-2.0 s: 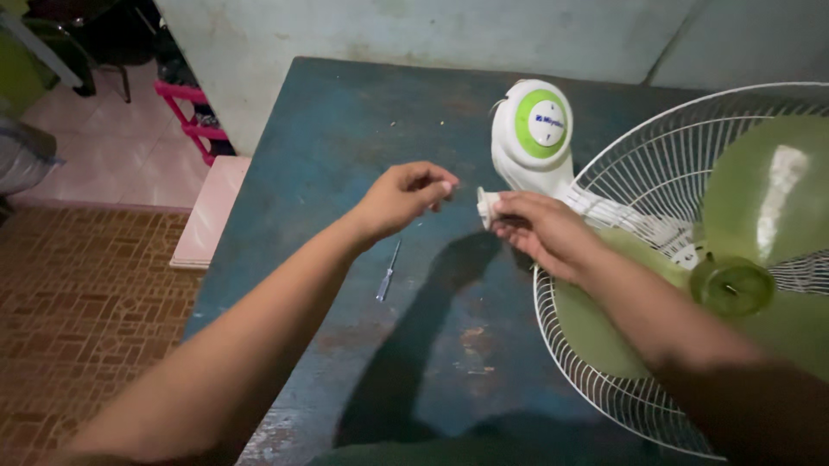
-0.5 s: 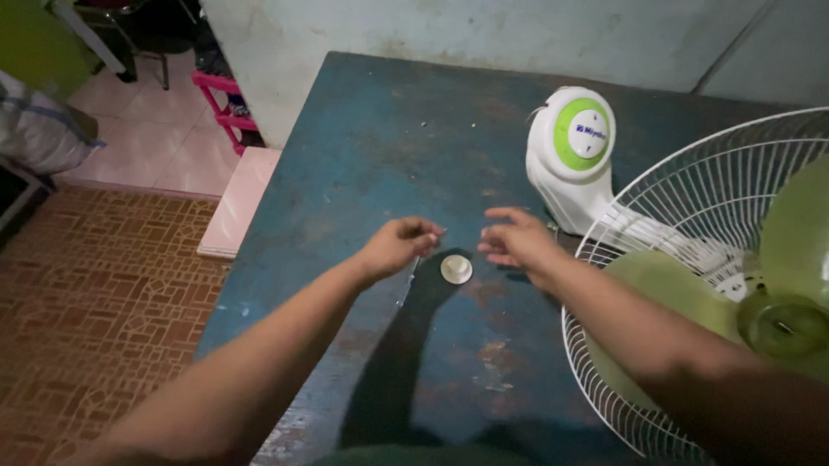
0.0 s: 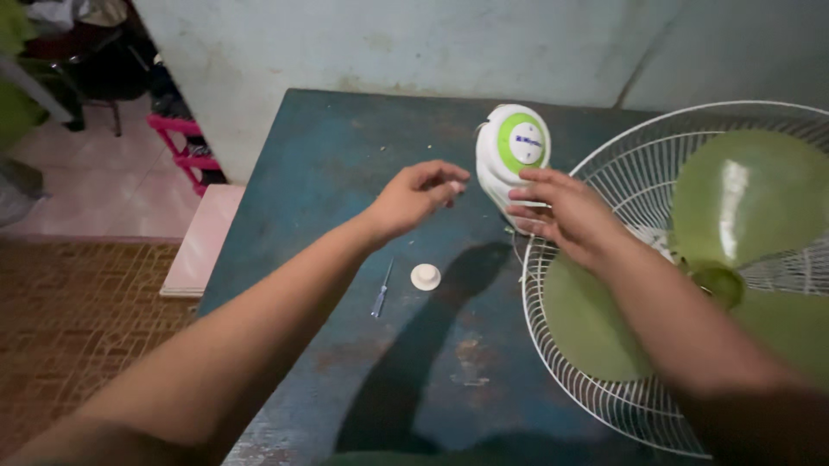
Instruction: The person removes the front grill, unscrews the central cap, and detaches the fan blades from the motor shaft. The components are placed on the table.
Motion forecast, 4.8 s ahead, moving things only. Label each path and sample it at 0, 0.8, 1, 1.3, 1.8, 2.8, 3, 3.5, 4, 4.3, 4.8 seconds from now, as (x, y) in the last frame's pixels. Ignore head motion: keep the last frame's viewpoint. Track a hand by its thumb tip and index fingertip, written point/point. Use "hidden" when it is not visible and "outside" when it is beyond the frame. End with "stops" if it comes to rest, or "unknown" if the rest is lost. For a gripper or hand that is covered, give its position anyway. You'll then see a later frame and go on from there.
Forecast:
green three-blade fan propeller: (712, 285) (712, 285) (712, 285) (712, 285) (686, 273) (693, 275) (695, 278) (738, 274) outside outside outside
left hand: (456, 188)/(467, 179) (614, 204)/(623, 195) (648, 220)/(657, 211) (648, 236)/(652, 232) (649, 255)/(640, 245) (657, 262)/(650, 251) (657, 262)/(651, 252) (694, 247)/(693, 238) (753, 176)/(764, 168) (726, 143)/(693, 110) (697, 130)/(697, 140)
right hand: (525, 191)/(520, 176) (758, 244)/(745, 221) (811, 269)/(798, 250) (790, 286)/(779, 266) (695, 282)/(702, 264) (697, 276)/(699, 271) (704, 275)/(704, 273) (744, 265)/(744, 264) outside outside outside

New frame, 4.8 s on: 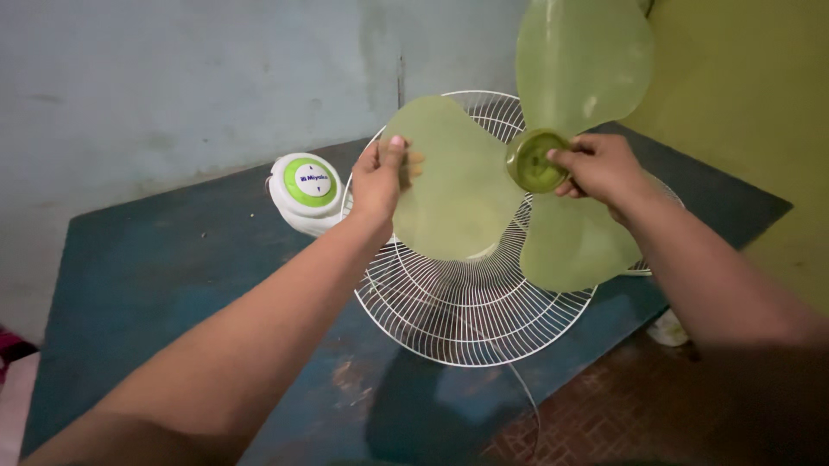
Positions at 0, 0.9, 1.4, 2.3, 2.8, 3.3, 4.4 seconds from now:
green three-blade fan propeller: (539, 160) (557, 159) (654, 171) (705, 188) (648, 221) (543, 243) (167, 279)
left hand: (398, 139)/(408, 145) (410, 139)/(425, 141) (477, 130)/(494, 136) (507, 193)/(508, 194) (615, 250)/(551, 206) (570, 262)/(486, 190) (108, 298)/(163, 269)
right hand: (553, 155)/(557, 159) (545, 203)/(553, 164) (620, 164)/(640, 145) (712, 183)/(657, 176) (612, 221)/(611, 204) (497, 231)/(498, 196) (263, 262)/(254, 234)

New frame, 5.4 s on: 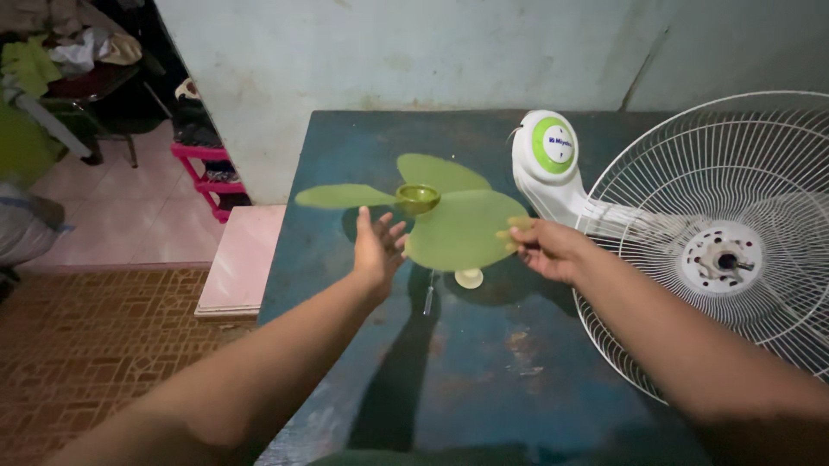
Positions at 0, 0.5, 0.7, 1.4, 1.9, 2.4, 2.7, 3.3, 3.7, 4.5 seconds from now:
white round blade cap: (469, 276) (469, 276) (469, 276) (469, 276) (469, 276) (469, 276) (469, 276) (459, 300) (456, 298) (441, 320)
green three-blade fan propeller: (417, 199) (429, 212) (434, 211) (438, 202) stops
small blue screwdriver: (429, 295) (429, 295) (429, 295) (429, 295) (429, 295) (430, 297) (429, 306) (438, 312) (432, 316) (427, 298)
left hand: (364, 213)/(390, 215) (383, 255)/(408, 263) (385, 260)/(410, 269) (394, 256)/(419, 265) (416, 261)/(430, 279) (433, 313)/(441, 302) (433, 308)/(440, 291) (434, 328)/(441, 327) (424, 332)/(425, 331) (423, 315)/(420, 313)
right hand: (513, 228)/(509, 226) (513, 242)/(508, 236) (517, 245)/(515, 241) (528, 262)/(522, 261) (517, 293)/(512, 291) (499, 317)/(501, 299) (489, 304)/(496, 277) (478, 313)/(476, 299) (465, 321)/(471, 291) (474, 315)/(471, 300)

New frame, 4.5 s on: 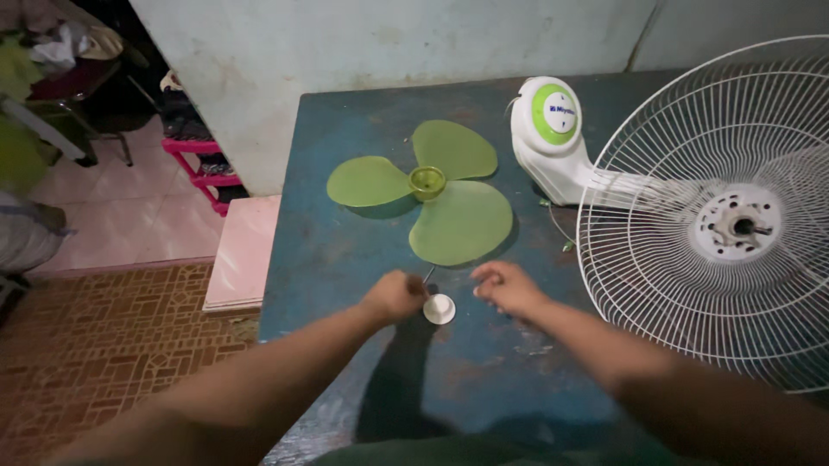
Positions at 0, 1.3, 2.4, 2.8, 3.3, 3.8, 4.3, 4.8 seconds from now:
left hand: (424, 295)/(421, 294) (684, 231)/(694, 228) (727, 234)/(737, 231) (704, 244)/(713, 241) (696, 225)/(704, 223) (702, 217)/(714, 191) (709, 221)/(751, 173) (707, 245)/(765, 165)
right hand: (476, 293)/(472, 277) (820, 269)/(814, 252) outside outside (807, 273)/(809, 240) (771, 255)/(768, 203) (761, 245)/(754, 207) (756, 250)/(752, 212)

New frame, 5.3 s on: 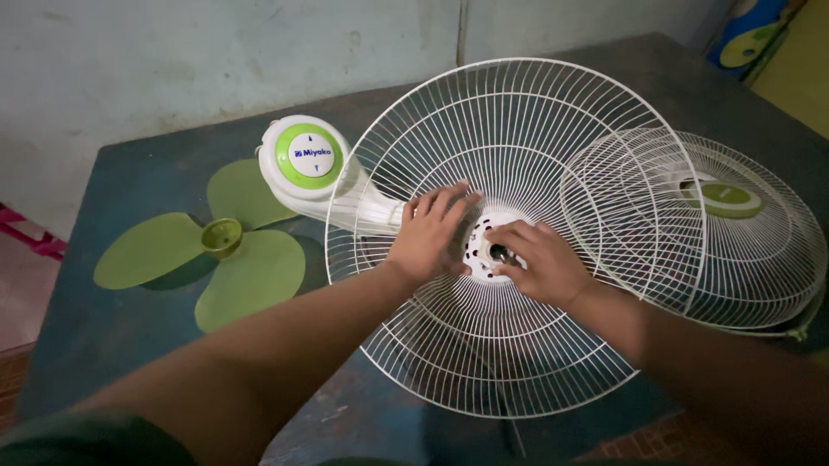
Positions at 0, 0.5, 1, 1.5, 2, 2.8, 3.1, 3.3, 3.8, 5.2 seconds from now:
left hand: (464, 278)/(479, 195) (498, 262)/(474, 191) (488, 279)/(484, 225) (475, 267)/(479, 231) (474, 266)/(478, 232) (472, 266)/(476, 227) (480, 265)/(475, 226) (502, 273)/(476, 219) (359, 194)/(332, 158) (345, 187)/(352, 193)
right hand: (494, 272)/(487, 238) (485, 268)/(513, 231) (490, 272)/(504, 227) (488, 269)/(504, 234) (489, 268)/(503, 229) (491, 276)/(487, 237) (495, 272)/(489, 231) (495, 276)/(480, 225) (494, 272)/(477, 232) (488, 265)/(508, 227)

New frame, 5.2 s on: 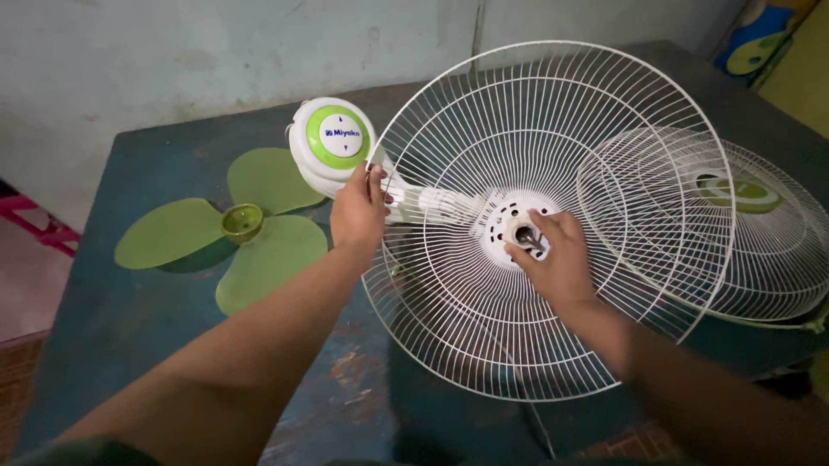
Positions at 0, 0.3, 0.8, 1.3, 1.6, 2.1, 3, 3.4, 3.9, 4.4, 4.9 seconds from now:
left hand: (378, 166)/(382, 174) (391, 175)/(374, 149) (498, 253)/(511, 220) (495, 256)/(500, 225) (497, 253)/(500, 222) (505, 252)/(508, 216) (498, 261)/(516, 220) (523, 282)/(512, 217) (515, 270)/(519, 217) (511, 245)/(512, 219) (517, 255)/(512, 209)
right hand: (509, 250)/(531, 214) (512, 254)/(535, 215) (510, 253)/(530, 218) (511, 255)/(526, 221) (514, 252)/(526, 217) (524, 257)/(514, 213) (510, 260)/(538, 221) (512, 255)/(532, 215) (517, 255)/(535, 215) (518, 249)/(535, 207) (521, 249)/(529, 204)

